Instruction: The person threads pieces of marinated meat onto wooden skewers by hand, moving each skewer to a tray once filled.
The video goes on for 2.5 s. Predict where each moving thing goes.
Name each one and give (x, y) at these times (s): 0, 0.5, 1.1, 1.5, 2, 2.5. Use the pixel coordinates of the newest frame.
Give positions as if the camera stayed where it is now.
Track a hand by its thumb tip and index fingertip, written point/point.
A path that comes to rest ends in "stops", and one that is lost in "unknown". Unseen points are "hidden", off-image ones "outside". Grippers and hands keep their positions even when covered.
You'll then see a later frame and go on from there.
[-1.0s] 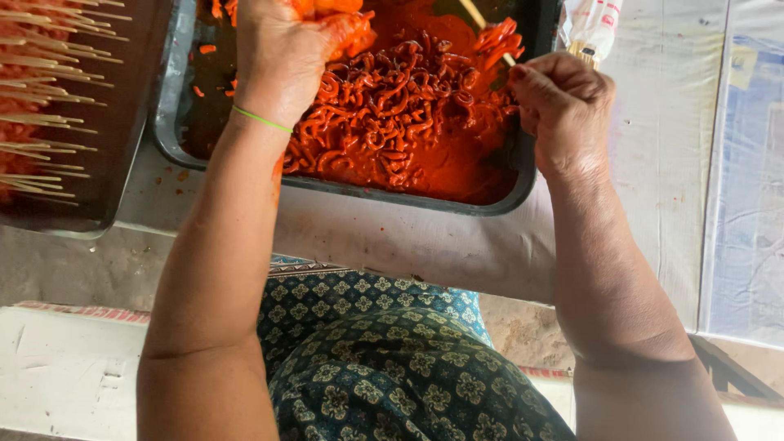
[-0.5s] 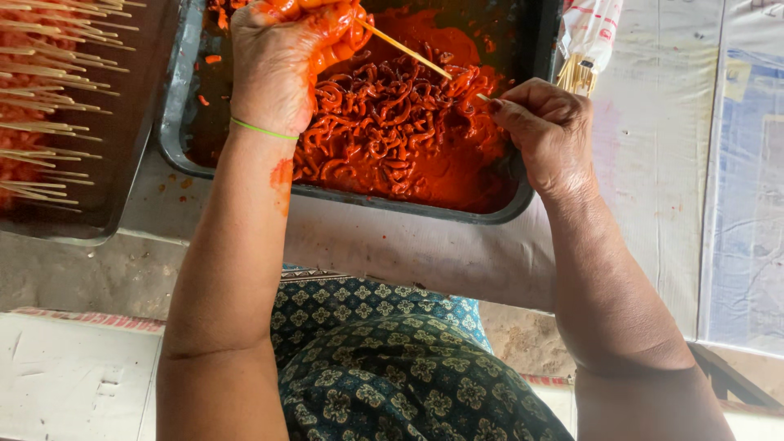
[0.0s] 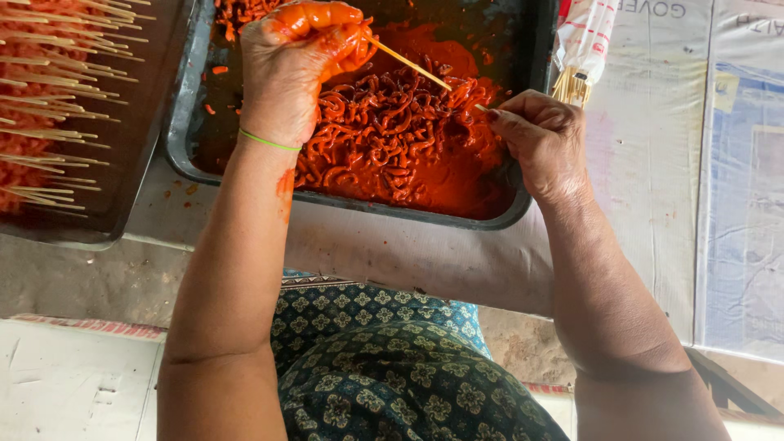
wooden skewer with red meat: (426, 74) (421, 72) (421, 67) (427, 60) (442, 52) (423, 75)
strip of red marinated meat: (352, 39) (365, 38) (381, 33) (377, 28) (373, 53) (364, 52)
left hand: (349, 27)/(352, 16) (349, 22)/(360, 10) (372, 33)/(384, 25) (374, 50)/(379, 21) (365, 49)/(371, 40) (347, 39)/(354, 34)

